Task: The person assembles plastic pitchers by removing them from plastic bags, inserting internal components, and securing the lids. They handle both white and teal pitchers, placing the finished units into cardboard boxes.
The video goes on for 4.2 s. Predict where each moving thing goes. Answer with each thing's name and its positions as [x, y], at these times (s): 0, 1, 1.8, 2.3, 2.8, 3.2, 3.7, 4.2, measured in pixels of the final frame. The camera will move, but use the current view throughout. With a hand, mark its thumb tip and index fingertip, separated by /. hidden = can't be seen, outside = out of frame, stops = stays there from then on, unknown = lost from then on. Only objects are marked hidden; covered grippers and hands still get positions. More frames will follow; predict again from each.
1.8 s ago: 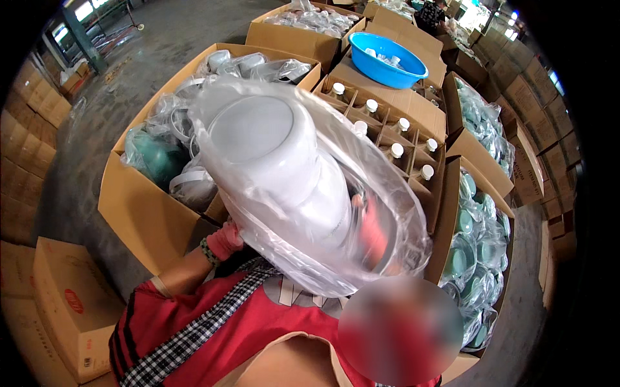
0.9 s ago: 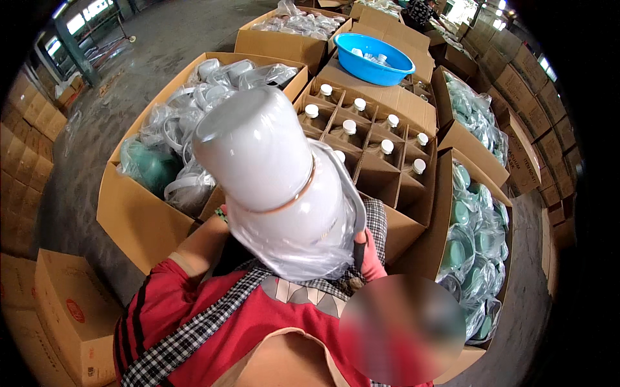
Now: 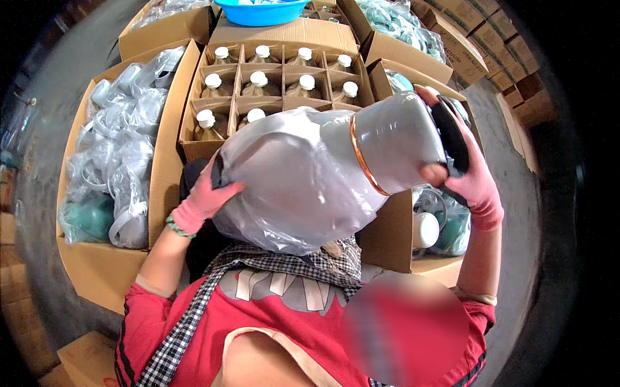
light gray plastic pitcher: [325, 169] [319, 182] [309, 193] [345, 129] [237, 91] [236, 162] [241, 170] [242, 181]
clear plastic bag: [286, 189] [280, 189] [288, 198] [251, 190] [244, 224] [232, 235] [242, 234] [242, 234]
round gray base lid with black center: hidden hidden hidden [211, 113] outside [237, 103] [236, 118] [235, 132]
left hand: [240, 180]/[230, 147] [246, 169]/[224, 147] [244, 179]/[225, 159] [214, 212]/[212, 202] [219, 219]/[224, 216] [224, 233]/[225, 208] [193, 91]/[215, 96] [187, 118]/[201, 111]
right hand: [420, 177]/[424, 100] [430, 224]/[415, 109] [321, 151]/[312, 103] [381, 64]/[385, 47] [277, 182]/[299, 152] [263, 251]/[258, 229] [262, 245]/[269, 228] [278, 115]/[277, 106]

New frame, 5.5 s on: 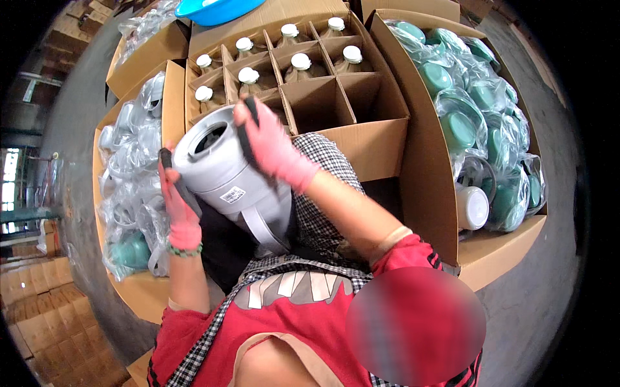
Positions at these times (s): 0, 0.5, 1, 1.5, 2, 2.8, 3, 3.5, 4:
light gray plastic pitcher: [242, 189] [254, 193] stops
round gray base lid with black center: [208, 141] [201, 85] [148, 137] [165, 141] [152, 176] [161, 180] [160, 197] [156, 197] [143, 139]
silvered glass liner: [258, 118] [258, 118] [258, 118] [248, 90] [231, 42] [222, 102] [217, 129] [237, 156] [193, 192]
left hand: [165, 171]/[159, 143] [186, 122]/[174, 108] [139, 165]/[147, 147] [161, 166]/[167, 150] [158, 169]/[163, 155] [143, 156]/[150, 138] [158, 163]/[169, 144] [161, 167]/[176, 143] [144, 186]/[133, 161]
right hand: [230, 115]/[238, 96] [205, 117]/[190, 70] [261, 94]/[268, 92] [268, 114]/[271, 107] outside [251, 88]/[250, 82] [245, 133]/[242, 82] [260, 168]/[234, 140] [172, 172]/[118, 151]

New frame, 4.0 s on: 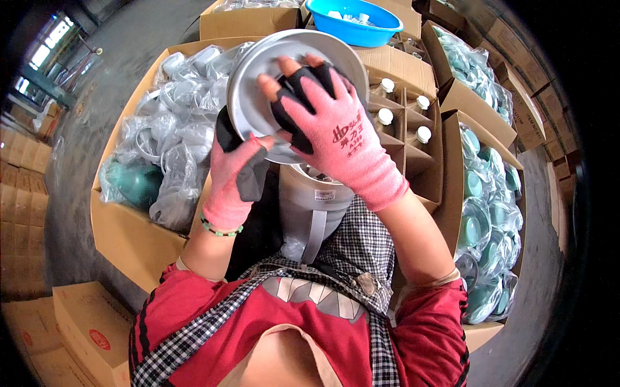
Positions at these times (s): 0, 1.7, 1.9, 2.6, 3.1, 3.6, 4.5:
light gray plastic pitcher: [312, 208] [315, 198] [316, 198] [319, 192] [315, 195] [324, 197] [313, 194]
round gray base lid with black center: [295, 95] [326, 146] [327, 145] [328, 142] [322, 145] [335, 149] [317, 149]
left hand: [261, 133]/[255, 102] [311, 125]/[315, 118] [328, 145]/[333, 139] [320, 105]/[319, 108] [292, 115]/[299, 118] [288, 114]/[288, 113] [286, 124]/[296, 126]
right hand: [292, 141]/[276, 84] [373, 128]/[351, 123] [375, 133]/[357, 126] [378, 137]/[365, 127] [370, 142]/[353, 134] [388, 148]/[381, 136] [351, 155]/[352, 143]

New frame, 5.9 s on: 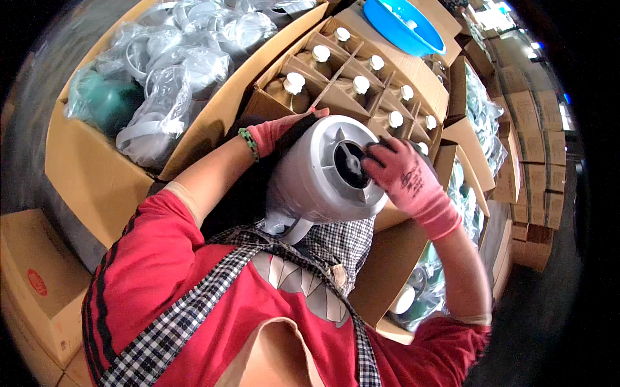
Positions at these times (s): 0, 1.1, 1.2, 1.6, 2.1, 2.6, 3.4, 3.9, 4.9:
light gray plastic pitcher: [310, 184] [332, 182] [335, 181] [370, 193] [381, 202] [327, 169] [365, 179] [365, 179] [345, 156]
clear plastic bag: [274, 224] [274, 224] [274, 224] [274, 224] [298, 163] [125, 83] [289, 180] [342, 28] [359, 146]
round gray base lid with black center: [349, 164] [365, 151] [374, 151] [439, 172] [453, 198] [366, 138] [390, 147] [390, 147] [375, 103]
left hand: [320, 106]/[335, 124] [307, 141]/[311, 130] [303, 166]/[301, 138] [259, 186]/[266, 160] [272, 129]/[285, 123] [34, 94]/[30, 92] [313, 270]/[343, 257] [303, 20]/[311, 16] [240, 100]/[251, 94]
right hand: [376, 179]/[366, 164] [311, 219]/[302, 217] [321, 219]/[312, 221] [376, 244]/[366, 263] [377, 259]/[368, 267] [316, 219]/[318, 231] [386, 221]/[390, 197] [422, 143]/[427, 129] [314, 203]/[326, 184]

